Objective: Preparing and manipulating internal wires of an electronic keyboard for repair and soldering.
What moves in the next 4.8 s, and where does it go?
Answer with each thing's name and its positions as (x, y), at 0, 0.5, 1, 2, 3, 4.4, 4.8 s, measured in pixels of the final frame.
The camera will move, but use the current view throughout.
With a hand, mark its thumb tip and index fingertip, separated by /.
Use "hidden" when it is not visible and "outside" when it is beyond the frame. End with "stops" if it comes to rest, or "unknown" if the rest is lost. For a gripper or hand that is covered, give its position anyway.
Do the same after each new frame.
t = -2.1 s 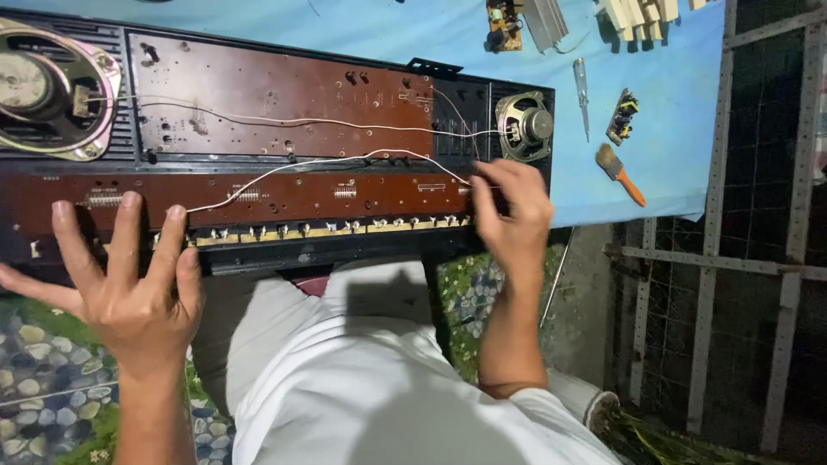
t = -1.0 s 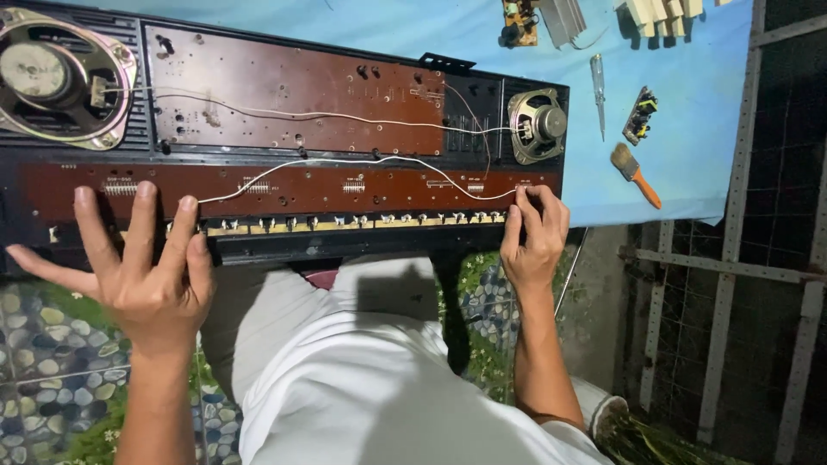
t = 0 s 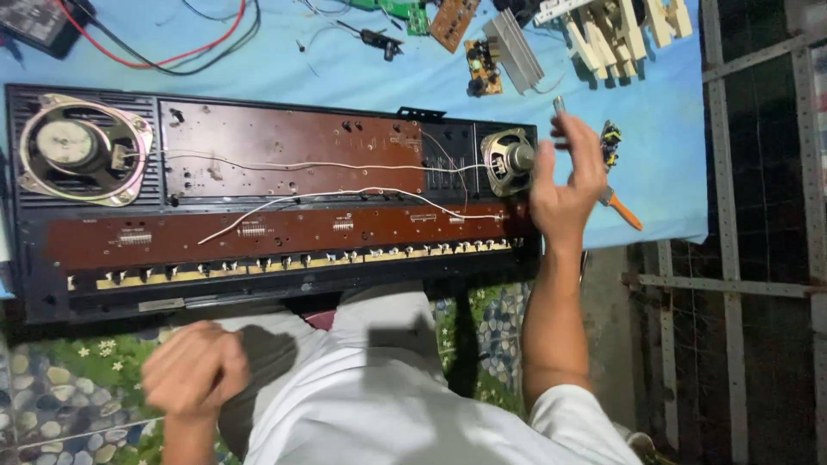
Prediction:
short thin white wire: (318, 34) (318, 34) (316, 34) (459, 153) (408, 272) (343, 300) (351, 306)
left hand: (232, 333)/(239, 343) (263, 292)/(249, 285) (261, 286)/(246, 297) (315, 314)/(312, 316) (379, 300)/(382, 298) (330, 301)/(336, 293) (318, 296)/(323, 289)
right hand: (544, 144)/(556, 111) (357, 30)/(346, 9) (330, 44)/(330, 38) (476, 120)/(477, 115) (423, 254)/(420, 255) (354, 313)/(354, 309) (371, 320)/(371, 318)

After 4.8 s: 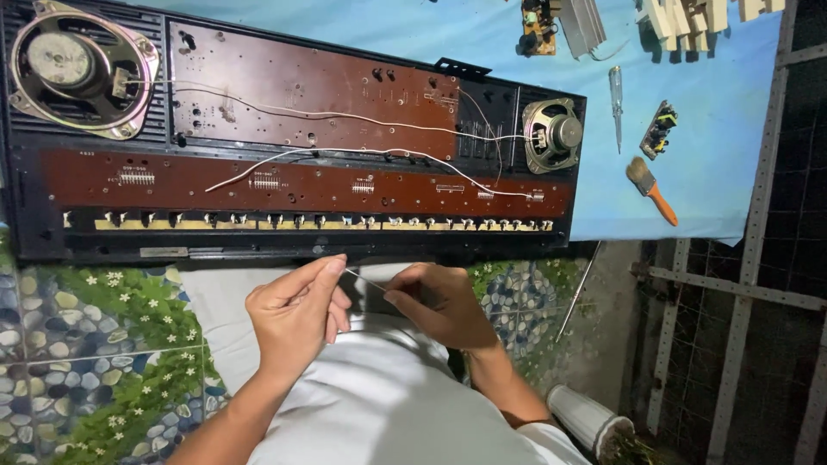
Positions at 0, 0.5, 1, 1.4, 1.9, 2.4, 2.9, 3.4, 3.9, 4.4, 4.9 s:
short thin white wire: (371, 282) (372, 289) (390, 272) (392, 270) (393, 289) (397, 294) (390, 294) (442, 252) (420, 272) (436, 257) (430, 249)
left hand: (336, 265)/(343, 258) (329, 264)/(348, 267) (342, 271)/(360, 270) (327, 274)/(341, 266) (378, 288)/(391, 292) (388, 285)/(387, 326) (372, 274)/(372, 317) (361, 268)/(377, 273) (410, 291)/(418, 269) (396, 280)/(419, 280) (404, 273)/(413, 275)
right hand: (390, 297)/(391, 295) (399, 310)/(399, 306) (419, 273)/(419, 279) (420, 281)/(421, 276) (398, 301)/(404, 280) (402, 304)/(398, 292) (391, 305)/(388, 292) (448, 263)/(451, 253) (428, 267)/(431, 263) (441, 255)/(458, 230) (422, 262)/(436, 243)

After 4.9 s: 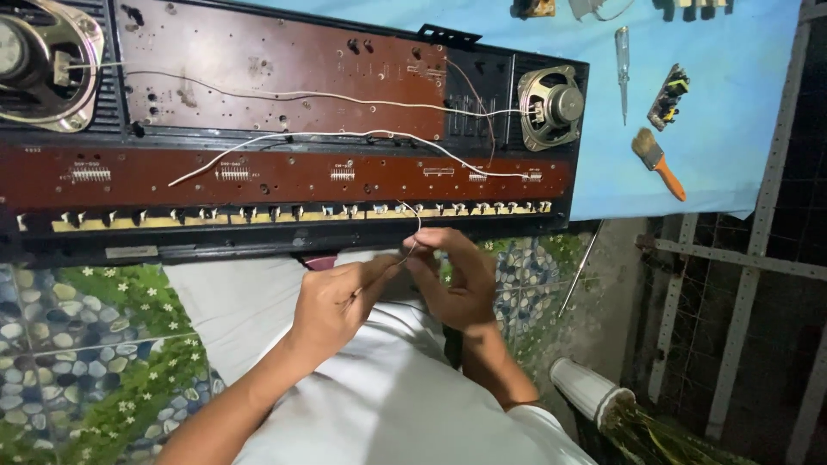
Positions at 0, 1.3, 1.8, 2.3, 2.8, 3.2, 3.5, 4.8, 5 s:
short thin white wire: (413, 243) (438, 235) (418, 240) (439, 206) (471, 123) (451, 102) (427, 78) (451, 113) (451, 116)
left hand: (388, 269)/(397, 270) (396, 266)/(390, 238) (385, 257)/(393, 248) (353, 248)/(360, 239) (318, 247)/(329, 238) (326, 251)/(335, 243) (316, 253)/(324, 242) (309, 254)/(319, 246) (310, 256)/(320, 248)
right hand: (405, 257)/(419, 237) (452, 223)/(457, 218) (428, 232)/(428, 226) (448, 202)/(445, 205) (476, 124)/(478, 119) (457, 105)/(457, 96) (435, 83)/(433, 74) (458, 114)/(456, 109) (457, 117)/(456, 113)

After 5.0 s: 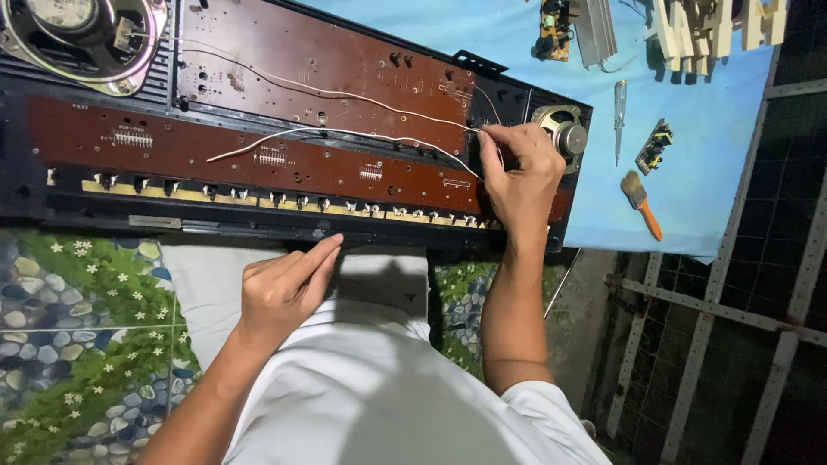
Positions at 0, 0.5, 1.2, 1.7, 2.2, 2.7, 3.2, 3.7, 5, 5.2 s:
left hand: (328, 248)/(339, 240) (330, 249)/(339, 240) (327, 248)/(337, 239) (327, 247)/(337, 241) (324, 243)/(337, 239) (317, 245)/(333, 248) (324, 238)/(336, 237) (316, 238)/(332, 229) (306, 239)/(319, 232) (306, 238)/(319, 232)
right hand: (483, 132)/(483, 128) (481, 131)/(479, 126) (477, 136)/(476, 135) (478, 140)/(476, 141) (480, 141)/(479, 144) (480, 139)/(479, 143) (476, 137)/(476, 141) (472, 132)/(473, 132) stops

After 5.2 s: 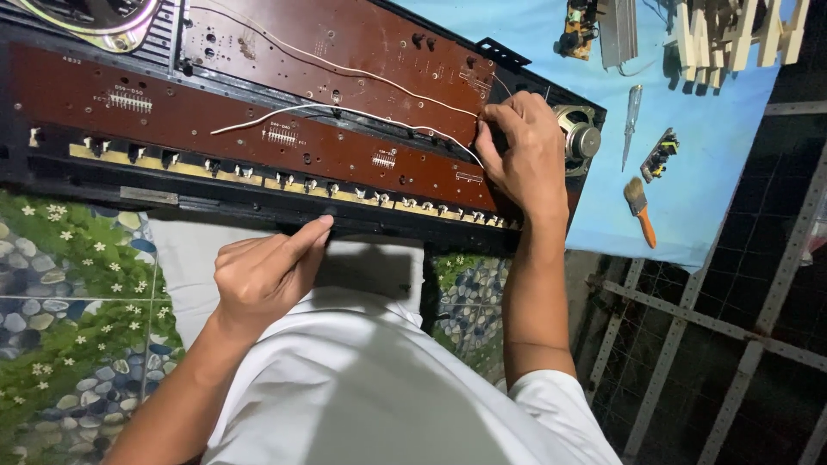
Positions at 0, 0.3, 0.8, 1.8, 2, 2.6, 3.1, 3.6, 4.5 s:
short thin white wire: (479, 116) (480, 117) (477, 114) (475, 114) (476, 114) (474, 112) (501, 142) (496, 149) (494, 147)
right hand: (483, 122)/(485, 120) (483, 122)/(484, 122) (479, 117)/(480, 119) (477, 118)/(480, 116) (480, 122)/(480, 118) (478, 123)/(475, 117) (487, 153)/(496, 122) (500, 164)/(504, 143) (497, 159)/(511, 139)

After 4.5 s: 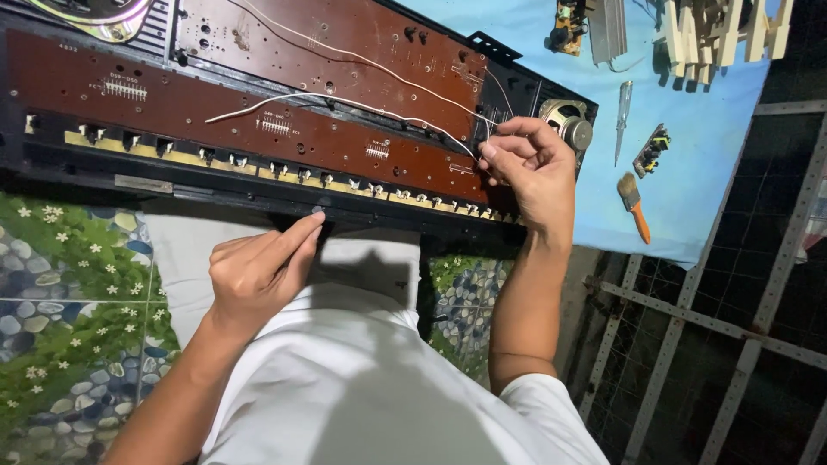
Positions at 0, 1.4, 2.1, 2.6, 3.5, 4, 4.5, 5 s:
left hand: (312, 226)/(320, 215) (367, 218)/(375, 199) (447, 178)/(463, 161) (449, 181)/(467, 159) (423, 187)/(450, 162) (420, 192)/(442, 176) (419, 191)/(440, 178) (417, 195)/(438, 181)
right hand: (490, 149)/(503, 128) (493, 149)/(519, 134) (496, 144)/(525, 129) (492, 148)/(524, 131) (478, 154)/(481, 151) (476, 159)/(486, 148) (474, 161)/(490, 149) (474, 164)/(495, 150)

